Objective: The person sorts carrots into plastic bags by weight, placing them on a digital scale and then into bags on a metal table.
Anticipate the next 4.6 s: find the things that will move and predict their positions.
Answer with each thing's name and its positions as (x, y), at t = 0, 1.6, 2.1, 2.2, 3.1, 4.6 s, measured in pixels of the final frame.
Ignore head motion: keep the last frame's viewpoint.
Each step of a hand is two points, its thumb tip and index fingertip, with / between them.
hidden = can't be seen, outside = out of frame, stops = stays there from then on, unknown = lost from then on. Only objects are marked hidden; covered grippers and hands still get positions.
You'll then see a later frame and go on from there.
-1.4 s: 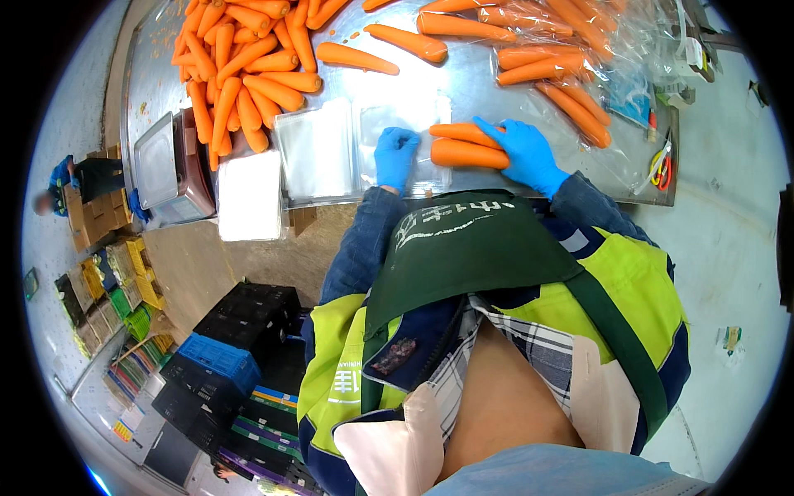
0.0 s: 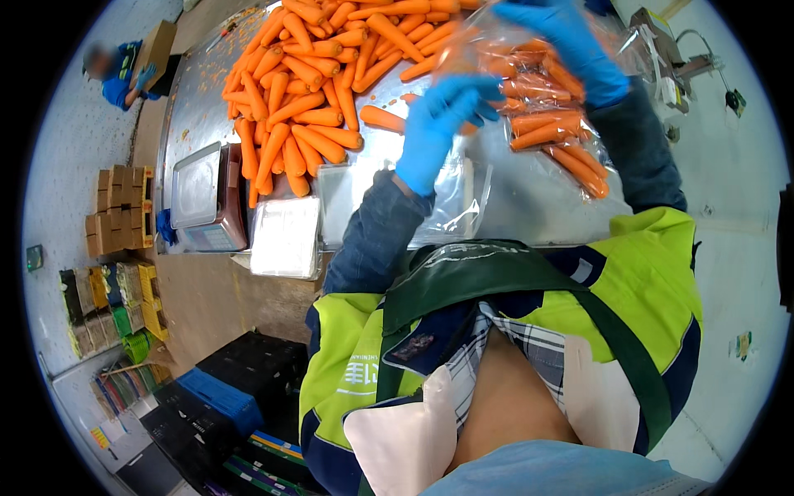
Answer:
pair of slender carrots: hidden (479, 50) (438, 95) (441, 96) (444, 145) (423, 197)
short carrot: hidden hidden (322, 14) (342, 7) (370, 134) hidden
left hand: (476, 100)/(488, 93) (411, 57)/(386, 53) (328, 20)/(317, 11) (348, 14)/(341, 2) (337, 96)/(332, 75) (242, 194)/(233, 183)
right hand: (522, 3)/outside (470, 58)/(462, 43) (434, 88)/(419, 90) (440, 87)/(425, 91) (440, 137)/(421, 135) (414, 194)/(408, 190)

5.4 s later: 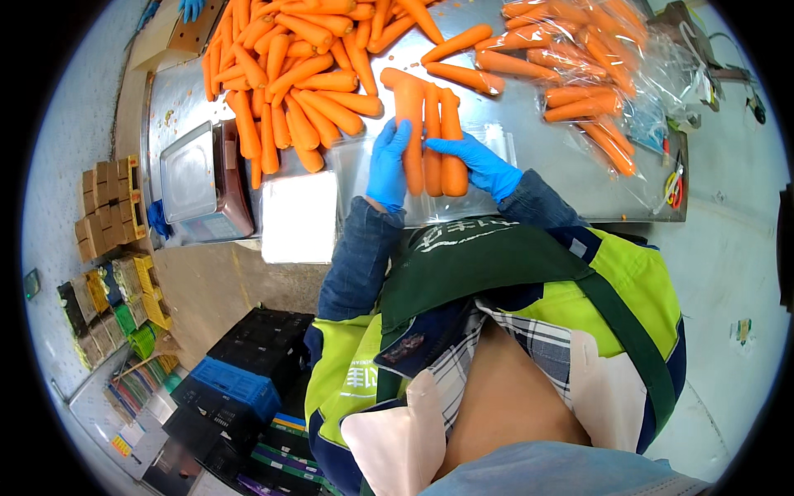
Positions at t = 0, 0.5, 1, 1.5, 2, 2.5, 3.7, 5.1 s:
pair of slender carrots: (444, 143) (479, 162) (495, 151) (526, 158) (534, 164) (521, 169) (572, 132) hidden
clear plastic bag: (465, 180) (465, 180) (465, 180) (465, 180) (475, 164) (473, 175) (594, 121) hidden
left hand: (406, 123)/(414, 115) (337, 118)/(343, 105) (350, 111)/(354, 100) (481, 129)/(477, 138) (487, 174)/(476, 173) (465, 173)/(465, 169) (562, 74)/(565, 91) (331, 31)/(318, 11)
right hand: (432, 142)/(422, 132) (473, 160)/(455, 147) (485, 148)/(470, 134) (516, 169)/(511, 151) (546, 179)/(533, 139) (535, 180)/(512, 139) (648, 75)/(626, 87) (414, 11)/(411, 8)

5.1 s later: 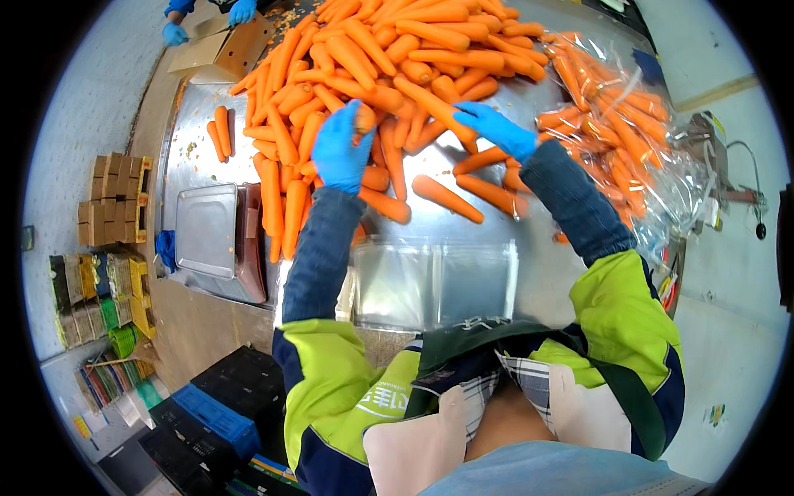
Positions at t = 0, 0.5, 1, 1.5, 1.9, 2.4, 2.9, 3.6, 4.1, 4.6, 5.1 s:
long carrot: (434, 107) (469, 239) (382, 248) (210, 218) (208, 218) (212, 224) hidden hidden hidden hidden hidden
thick carrot: (361, 119) (469, 228) (399, 262) (214, 229) (213, 231) (217, 233) (401, 178) (353, 170) (305, 174) (202, 225) (211, 222)
tapered carrot: hidden hidden hidden hidden hidden hidden (267, 206) (265, 181) (268, 190) (202, 241) (217, 235)
left hand: (370, 129)/(360, 104) (433, 195)/(436, 194) (350, 244)/(367, 248) (341, 324)/(355, 329) (347, 335)/(357, 340) (351, 346)/(364, 349) (356, 238)/(360, 240) (285, 199)/(270, 200) (275, 189)/(267, 186) (215, 252)/(211, 231) (318, 313)/(317, 303)
right hand: (454, 118)/(449, 109) (470, 252)/(462, 235) (430, 277)/(402, 230) (227, 236)/(220, 209) (214, 212)/(205, 178) (239, 243)/(215, 210) (428, 180)/(391, 158) (367, 183)/(369, 165) (318, 179)/(321, 179) (211, 223)/(202, 214) (222, 203)/(223, 196)

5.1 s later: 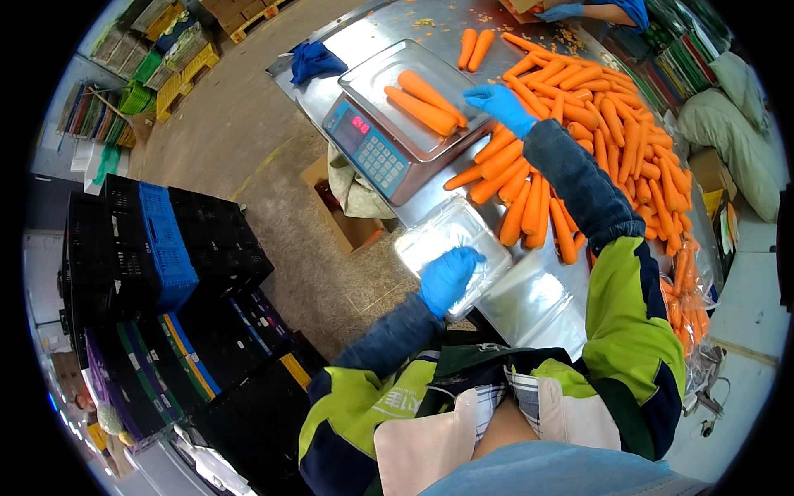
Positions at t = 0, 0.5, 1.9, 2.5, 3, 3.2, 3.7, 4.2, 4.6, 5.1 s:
thick carrot: (431, 97) (442, 100) (627, 259) hidden hidden hidden hidden hidden hidden hidden
tapered carrot: (421, 110) (429, 110) (616, 261) (631, 240) (537, 146) (463, 92) (446, 96) (441, 112) (622, 314) (594, 368)
plump carrot: hidden hidden (565, 211) (616, 239) (523, 154) (449, 106) (425, 101) (428, 124) (609, 316) (579, 371)
clear plastic bag: (561, 316) (561, 316) (561, 316) (561, 316) (561, 316) (561, 316) (561, 316) (561, 316) (561, 316) (549, 337)
left hand: (471, 269)/(481, 262) (466, 315)/(471, 311) (563, 228)/(577, 210) (614, 212)/(616, 211) (355, 256)/(350, 242) (350, 301)/(344, 292) (375, 326)/(375, 319) (388, 335)/(387, 330) (502, 328)/(504, 319) (557, 343)/(552, 337)
right hand: (468, 101)/(466, 95) (428, 130)/(441, 88) (608, 277)/(641, 258) (611, 267)/(627, 236) (531, 193)/(544, 144) (463, 129)/(468, 94) (474, 95)/(478, 68) (446, 151)/(442, 102) (604, 338)/(631, 310) (579, 390)/(603, 364)

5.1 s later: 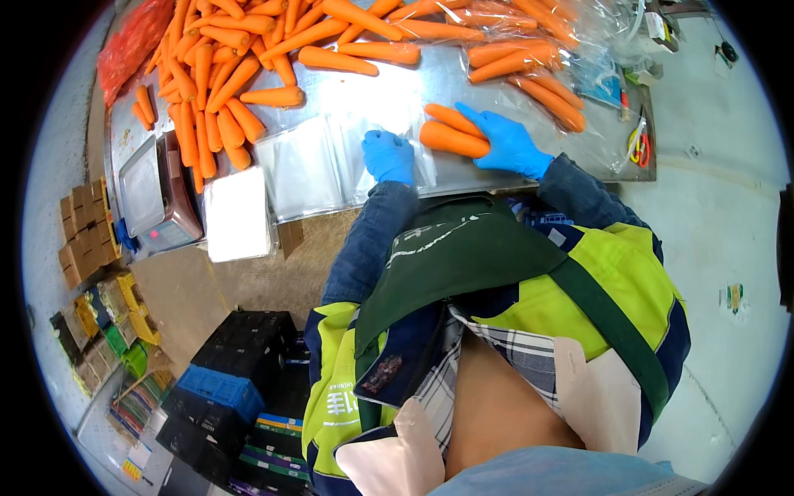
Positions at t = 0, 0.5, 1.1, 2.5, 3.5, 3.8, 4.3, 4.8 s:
tapered carrot: (457, 122) (425, 136) (440, 131) (473, 33) hidden hidden hidden hidden
plump carrot: (454, 140) (429, 160) (443, 150) (462, 43) (477, 31) stops
clear plastic bag: (397, 149) (401, 152) (399, 153) (498, 43) (488, 25) stops
pair of carrots: hidden hidden hidden hidden hidden hidden (275, 102) (240, 86)
left hand: (410, 143)/(396, 146) (391, 142)/(389, 141) (396, 150)/(391, 149) (469, 143)/(461, 104) (306, 179)/(319, 156) (300, 191)/(305, 167) (233, 161)/(220, 164) (211, 166)/(212, 163)
right hand: (478, 156)/(462, 106) (456, 155)/(423, 116) (475, 153)/(442, 119) outside (539, 4)/outside (351, 111)/(339, 104) (261, 124)/(259, 100) (232, 88)/(235, 90)

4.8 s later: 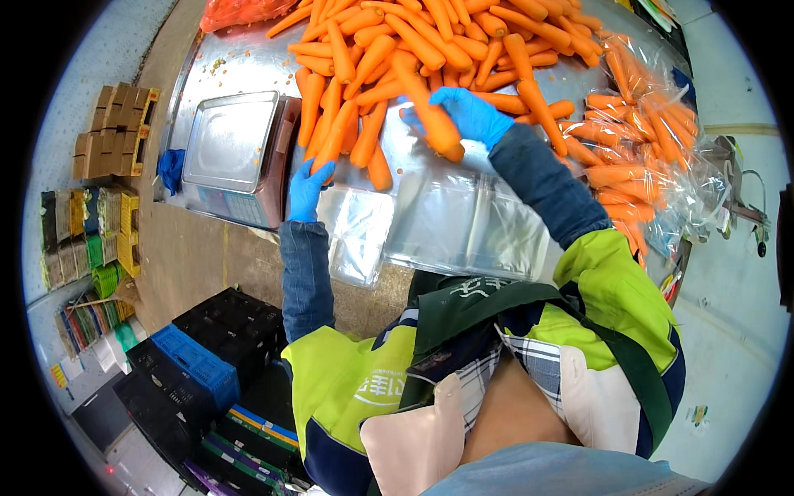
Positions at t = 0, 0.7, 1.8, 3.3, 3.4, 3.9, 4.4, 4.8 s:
pair of carrots: (428, 112) (485, 185) (526, 255) (552, 234) (546, 231) (540, 229) (527, 231) (543, 232)
long tapered carrot: (333, 139) (421, 211) hidden hidden hidden hidden hidden hidden
clear plastic bag: (509, 229) (509, 229) (509, 229) (521, 242) (516, 241) (514, 240) (506, 237) (548, 230)
left hand: (333, 162)/(328, 157) (403, 161)/(412, 168) (520, 194)/(523, 203) (508, 221)/(501, 222) (508, 225)/(499, 225) (502, 218)/(497, 219) (492, 216)/(489, 213) (542, 243)/(547, 240)
right hand: (424, 110)/(415, 110) (486, 192)/(456, 184) (526, 269)/(507, 250) (556, 256)/(562, 221) (553, 251)/(559, 217) (548, 245)/(552, 206) (540, 243)/(539, 208) (541, 247)/(553, 196)

